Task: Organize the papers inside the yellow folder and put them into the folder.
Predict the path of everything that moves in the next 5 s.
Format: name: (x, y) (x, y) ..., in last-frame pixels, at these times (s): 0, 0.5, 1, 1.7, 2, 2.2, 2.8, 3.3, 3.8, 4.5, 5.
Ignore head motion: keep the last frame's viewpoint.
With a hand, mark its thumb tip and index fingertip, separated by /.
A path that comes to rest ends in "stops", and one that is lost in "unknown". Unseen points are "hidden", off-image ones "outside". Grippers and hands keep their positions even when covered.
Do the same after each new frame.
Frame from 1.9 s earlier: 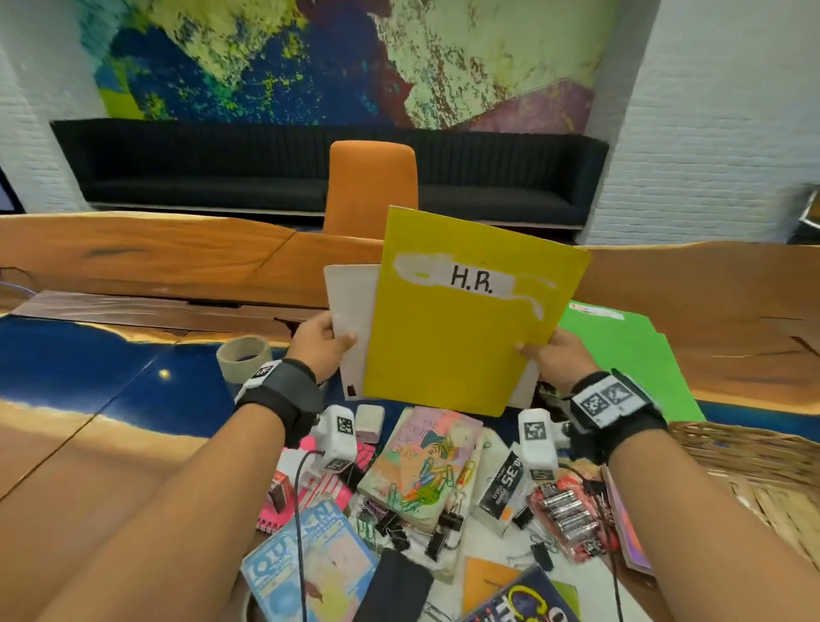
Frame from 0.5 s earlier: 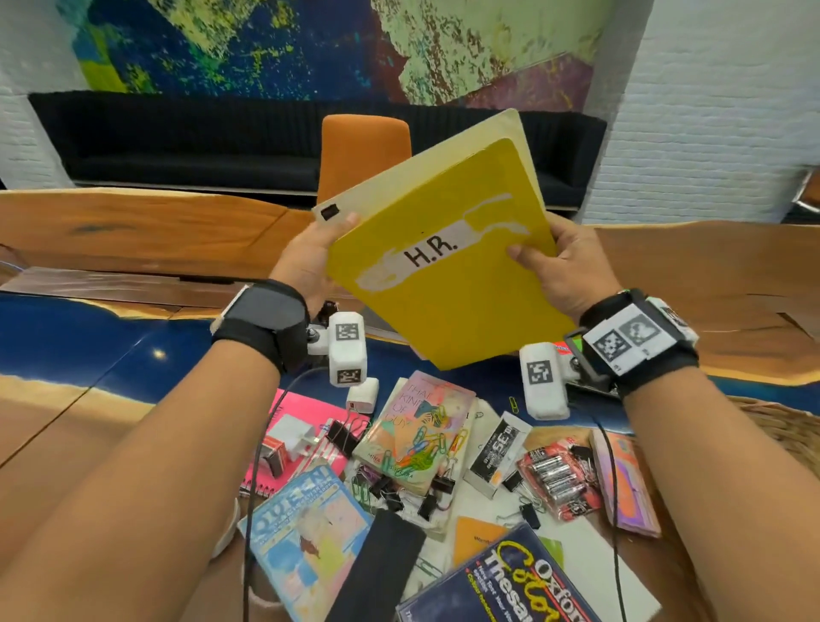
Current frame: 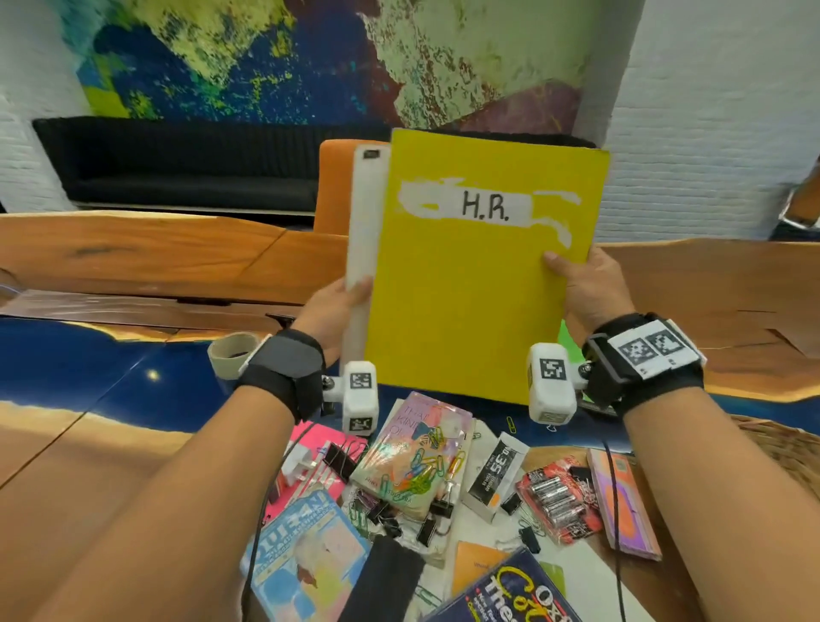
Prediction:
yellow H.R. folder: (482, 265) (528, 280) (526, 267) (357, 354) (365, 366) (372, 367) (350, 345) (345, 335) (352, 317) (409, 264) (404, 256)
white H.R. folder with black corner tag: (365, 244) (328, 258) (303, 263) (342, 272) (350, 279) (353, 284) (326, 258) (314, 240) (311, 213) (357, 128) (419, 83)
greyish white paper sheet: (551, 558) (551, 558) (551, 558) (551, 558) (467, 531) (455, 524) (458, 459) (466, 406) (496, 349) (528, 142) (582, 268)
left hand: (368, 281)/(376, 281) (270, 274)/(276, 273) (241, 276)/(248, 272) (315, 360)/(305, 355) (320, 376)/(312, 367) (326, 379)/(320, 371) (307, 366)/(298, 356) (302, 360)/(292, 353) (308, 340)/(298, 334) (353, 305)/(379, 300) (335, 273)/(338, 258)
right hand: (547, 252)/(547, 235) (590, 261)/(592, 245) (598, 233)/(601, 218) (487, 413)/(489, 412) (461, 486)/(477, 448) (462, 458)/(486, 443) (468, 416)/(472, 416) (492, 349)/(495, 349) (522, 271)/(526, 272) (556, 211)/(561, 203) (575, 223)/(565, 209)

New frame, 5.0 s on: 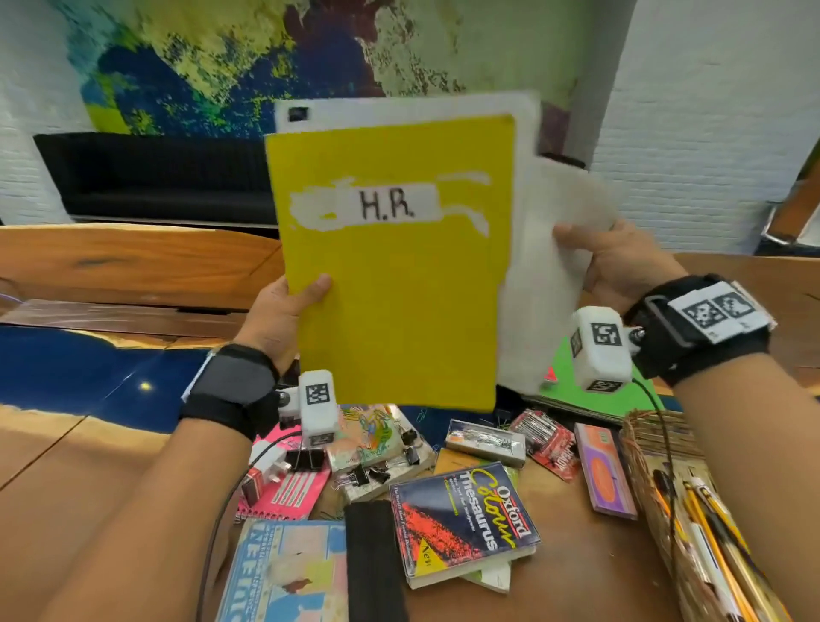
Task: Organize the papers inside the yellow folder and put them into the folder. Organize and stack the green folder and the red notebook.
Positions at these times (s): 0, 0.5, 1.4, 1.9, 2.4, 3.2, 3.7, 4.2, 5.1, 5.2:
yellow H.R. folder: (397, 263) (419, 266) (493, 259) (515, 305) (533, 343) (508, 314) hidden hidden hidden hidden
white H.R. folder with black corner tag: (410, 109) (430, 132) (562, 304) (584, 338) (602, 367) hidden hidden hidden hidden hidden
greyish white paper sheet: (548, 269) (525, 299) hidden hidden hidden hidden hidden hidden hidden hidden
green task list folder: (596, 389) (596, 389) (596, 389) (596, 389) (627, 258) (744, 153) (618, 203) (709, 227) (685, 268) (686, 270)
red STENO notebook with spiral notebook stack: (550, 376) (550, 376) (550, 376) (550, 376) (550, 376) (550, 376) (550, 376) (550, 376) (548, 347) (550, 345)
left hand: (333, 278)/(336, 265) (360, 272)/(349, 247) (455, 263)/(447, 255) unknown
right hand: (552, 233)/(543, 221) (544, 250)/(538, 237) (604, 282)/(605, 304) unknown

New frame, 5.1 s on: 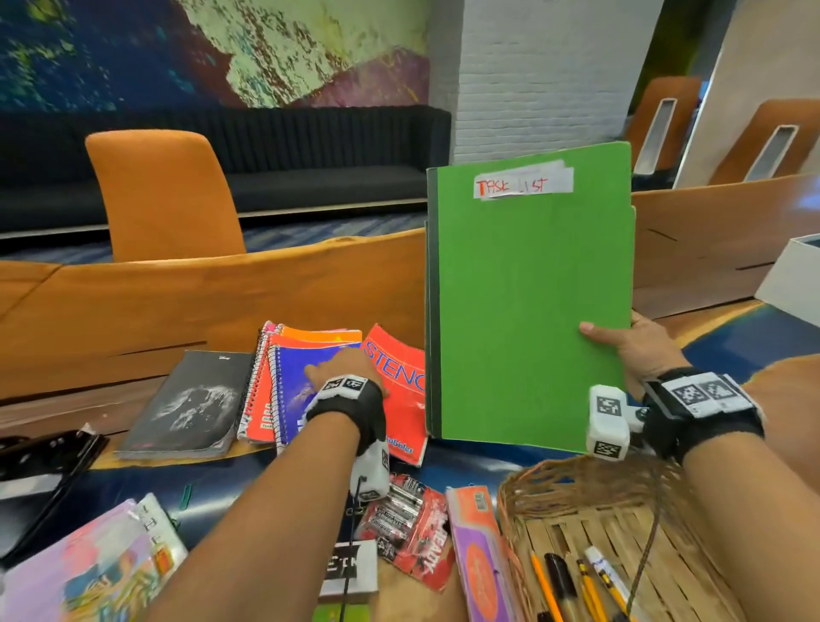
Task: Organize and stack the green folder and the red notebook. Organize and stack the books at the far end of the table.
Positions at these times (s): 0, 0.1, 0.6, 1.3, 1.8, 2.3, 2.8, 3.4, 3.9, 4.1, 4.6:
green task list folder: (529, 299) (530, 300) (523, 304) (463, 375) (442, 372) (433, 378) stops
red STENO notebook with spiral notebook stack: (395, 391) (397, 388) (356, 381) (329, 356) (325, 359) (322, 364) (317, 369) stops
left hand: (385, 389)/(362, 375) (373, 394)/(359, 379) (326, 410)/(320, 398) (295, 354)/(284, 349) (289, 359)/(277, 347) (276, 378)/(269, 353) (266, 524)/(253, 498) (240, 512)/(241, 492) outside outside outside
right hand: (582, 326)/(588, 312) (585, 324)/(591, 311) (570, 322)/(578, 310) (499, 343)/(520, 340) (479, 348)/(499, 354) (458, 323)/(473, 314) (497, 569)/(516, 581) (329, 527)/(365, 504) outside outside outside/(274, 611)

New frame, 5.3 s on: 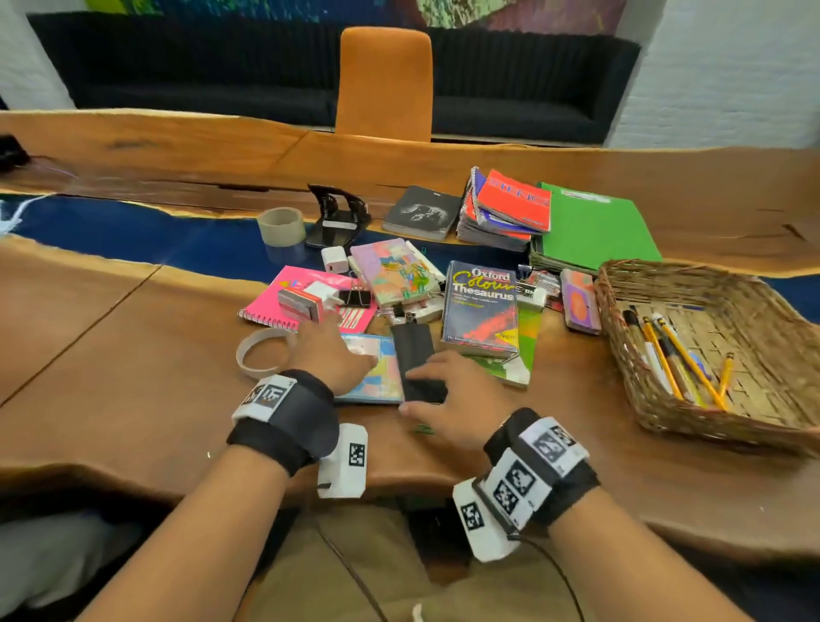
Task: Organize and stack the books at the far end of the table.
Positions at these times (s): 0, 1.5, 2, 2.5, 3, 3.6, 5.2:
light blue Queen paperback: (365, 368) (378, 291) (424, 271) (418, 268) (429, 264) (498, 292) (452, 238)
orange and purple case with black back: (418, 360) (441, 321) (435, 344) (428, 366) stops
left hand: (375, 356)/(334, 310) (355, 284)/(333, 241) (431, 364)/(405, 318) (439, 348)/(391, 281) (405, 273)/(419, 264) (464, 327)/(439, 306) (401, 280)/(387, 275)
right hand: (400, 404)/(406, 372) (430, 351)/(421, 320) (452, 310)/(449, 325) (458, 299)/(447, 287) (433, 321)/(433, 283) (514, 325)/(510, 300) (479, 276)/(469, 258)

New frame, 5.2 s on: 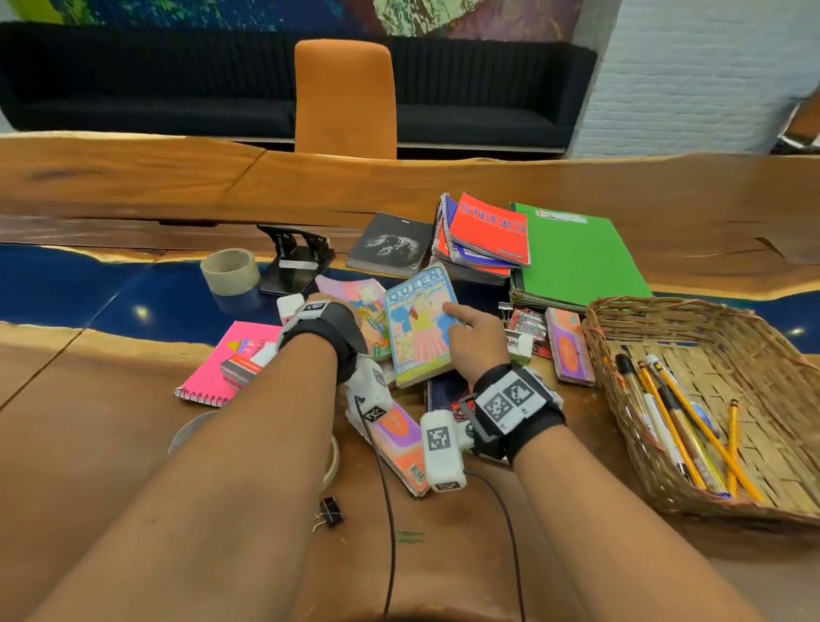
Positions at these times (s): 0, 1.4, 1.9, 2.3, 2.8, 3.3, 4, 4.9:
Oxford Colour Thesaurus: (446, 389) (446, 389) (446, 389) (446, 389) (446, 389) (446, 389) (446, 389) (468, 372)
light blue Queen paperback: (422, 323) (455, 317) (452, 319) (458, 312) (465, 256) (463, 196) (381, 224) (380, 239)
pink illustrated paperback: (360, 312) (427, 326) (420, 319) (415, 323) (420, 239) (410, 145) hidden hidden
white Church in Search of Itself book: hidden (357, 308) (363, 306) (362, 279) (361, 235) (385, 199) (375, 267) (378, 264)
left hand: (368, 337)/(352, 330) (393, 347)/(372, 339) (404, 343)/(379, 347) unknown
right hand: (457, 329)/(445, 307) (460, 339)/(465, 325) (457, 341)/(464, 325) (453, 330)/(460, 329) (469, 275)/(473, 269) (470, 218)/(479, 205) (387, 233)/(391, 233) (488, 348)/(509, 361)

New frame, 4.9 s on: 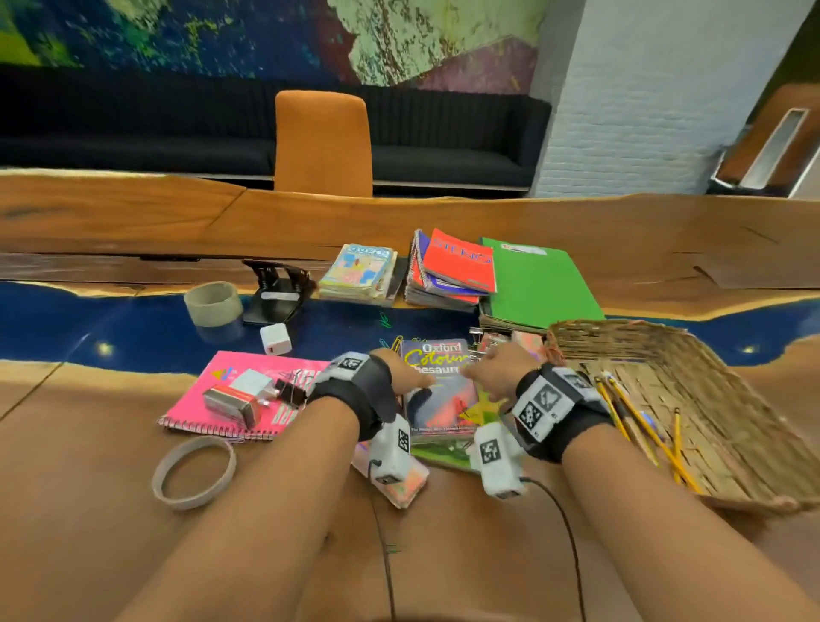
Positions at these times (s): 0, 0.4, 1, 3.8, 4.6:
Oxford Colour Thesaurus: (438, 381) (443, 388) (415, 367) (364, 252) (361, 248)
green and orange tennis book: (448, 448) (466, 447) (501, 389) (389, 247) (386, 252)
left hand: (432, 373)/(402, 384) (450, 417)/(424, 419) (391, 372)/(381, 355) (347, 252)/(351, 260) (347, 265)/(330, 270)
right hand: (459, 367)/(479, 378) (486, 402)/(486, 407) (533, 368)/(525, 368) (362, 257)/(371, 261) (369, 272)/(377, 284)

